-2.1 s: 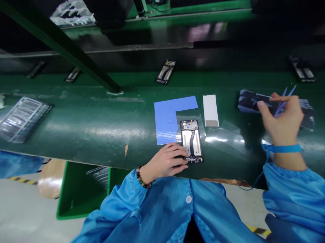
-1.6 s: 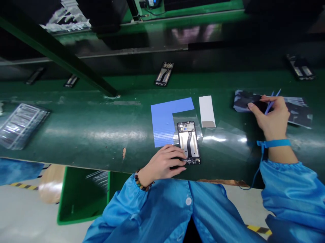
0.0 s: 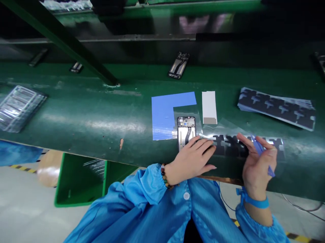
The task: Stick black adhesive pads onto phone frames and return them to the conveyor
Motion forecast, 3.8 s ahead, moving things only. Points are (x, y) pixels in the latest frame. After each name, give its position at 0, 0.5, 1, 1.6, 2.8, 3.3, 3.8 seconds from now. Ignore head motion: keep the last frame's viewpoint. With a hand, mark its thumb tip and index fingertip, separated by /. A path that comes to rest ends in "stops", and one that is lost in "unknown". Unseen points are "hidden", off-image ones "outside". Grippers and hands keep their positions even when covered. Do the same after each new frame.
purple tweezers: (263, 155) (258, 145) (249, 142) (217, 129) (215, 132) hidden hidden
black and silver phone frame: (186, 134) (186, 134) (186, 134) (188, 139) (188, 139) (189, 150) (183, 112)
black adhesive pad: hidden (218, 144) (218, 143) (190, 128) (187, 129) (188, 143) (181, 103)
left hand: (217, 168)/(215, 148) (217, 162)/(213, 143) (212, 156)/(212, 144) (184, 127)/(185, 119) (183, 128)/(191, 124) (187, 182)/(195, 165) (170, 120)/(187, 119)
right hand: (267, 149)/(255, 141) (245, 142)/(242, 139) (236, 136)/(241, 140) (205, 125)/(215, 131) (203, 126)/(212, 132) unknown

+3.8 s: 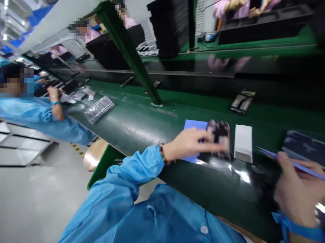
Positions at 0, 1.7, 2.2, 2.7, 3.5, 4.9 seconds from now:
purple tweezers: hidden (312, 168) (280, 152) (259, 142) (230, 152) (250, 163)
black and silver phone frame: (217, 140) (222, 97) stops
black and silver phone frame: (242, 101) (251, 119) (221, 154) (213, 167) (215, 173) (216, 174)
black adhesive pad: (220, 133) hidden (243, 103) stops
left hand: (203, 144)/(220, 147) (249, 123)/(243, 120) (228, 145)/(221, 140) (222, 162)/(223, 148) (201, 142)/(209, 144) (212, 161)/(214, 163)

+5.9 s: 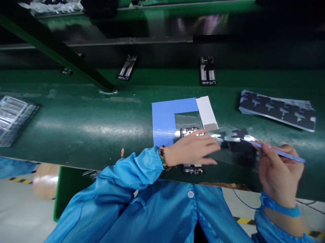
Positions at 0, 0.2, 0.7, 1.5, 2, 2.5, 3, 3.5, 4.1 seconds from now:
purple tweezers: (276, 152) (241, 149) (217, 146) (217, 148) (237, 140) (238, 128) (235, 110) (243, 120) (252, 121)
clear sheet of black adhesive pads: (247, 148) (257, 158) stops
black adhesive pad: (240, 140) (211, 140) (195, 141) (195, 142) (195, 143) (194, 147) stops
left hand: (217, 163)/(216, 150) (191, 140)/(193, 131) (188, 140)/(192, 132) (187, 140)/(191, 133) (188, 143)/(198, 136) (186, 165)/(188, 153) (201, 134)/(202, 128) (213, 138)/(212, 125) (212, 140)/(211, 126)
right hand: (262, 145)/(275, 153) (231, 144)/(241, 151) (207, 140)/(217, 149) (206, 140)/(214, 149) (228, 134)/(238, 141) (223, 125)/(230, 127) (224, 106)/(235, 110) (229, 119)/(241, 120) (241, 118)/(255, 124)

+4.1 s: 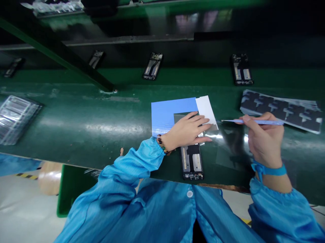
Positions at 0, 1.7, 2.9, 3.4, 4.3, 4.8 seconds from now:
purple tweezers: (254, 122) (243, 157) hidden (230, 118) (239, 125) (240, 124)
black and silver phone frame: (192, 157) (201, 100) (215, 75) stops
black and silver phone frame: (153, 66) (153, 66) (180, 127) (189, 142) stops
black adhesive pad: (193, 149) (197, 98) (217, 70) stops
left hand: (212, 141)/(211, 127) (183, 110)/(190, 111) (186, 117)/(184, 98) (201, 134)/(199, 125) (213, 143)/(211, 130) (212, 142)/(212, 130)
right hand: (242, 119)/(257, 125) (233, 151)/(242, 157) unknown

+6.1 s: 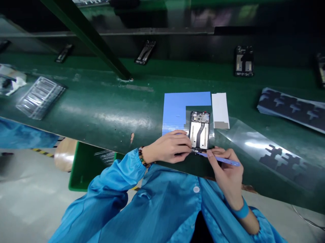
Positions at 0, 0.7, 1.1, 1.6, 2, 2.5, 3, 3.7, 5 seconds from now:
purple tweezers: (217, 158) (239, 111) (207, 121) (226, 115) (223, 117) (260, 123) (286, 152) (312, 171) (244, 133)
black adhesive pad: hidden hidden hidden hidden hidden hidden (252, 148) (258, 150) (218, 127)
left hand: (188, 152)/(190, 154) (191, 119)/(195, 118) (183, 116)/(192, 118) (186, 114)/(194, 115) (190, 118)/(197, 120) (193, 119)/(199, 121) (195, 126)/(200, 123) (245, 166)/(244, 152) (196, 126)/(202, 123)
right hand: (209, 152)/(216, 160) (227, 111)/(237, 116) (197, 120)/(206, 122) (215, 112)/(226, 116) (214, 114)/(224, 118) (243, 119)/(258, 123) (268, 143)/(282, 151) (291, 159)/(309, 170) (233, 127)/(246, 136)

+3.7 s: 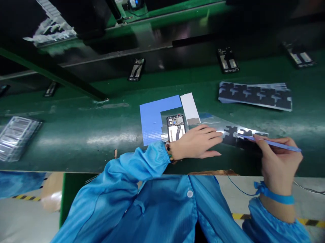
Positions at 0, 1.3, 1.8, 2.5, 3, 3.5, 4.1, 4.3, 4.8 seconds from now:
purple tweezers: (270, 142) (210, 125) (210, 125) (195, 126) (195, 126) (207, 124) (226, 115) (232, 115) (231, 117)
black and silver phone frame: (177, 133) (177, 138) (177, 137) (174, 137) (173, 137) (174, 136) (182, 154) (182, 161) (185, 67)
black adhesive pad: (231, 136) (188, 124) (188, 124) (173, 128) (173, 128) (174, 130) (182, 146) (180, 148) (186, 63)
left hand: (219, 154)/(218, 141) (173, 128)/(178, 124) (173, 128)/(178, 123) (173, 128)/(176, 118) (173, 128)/(176, 120) (173, 128)/(180, 120) (181, 180)/(190, 173) (177, 180)/(188, 183) (176, 77)/(184, 73)
right hand: (253, 137)/(270, 142) (200, 122)/(212, 127) (201, 121)/(213, 127) (186, 124)/(198, 128) (186, 123)/(198, 127) (198, 120)/(209, 126) (218, 111)/(228, 117) (223, 110)/(233, 117) (224, 113)/(231, 120)

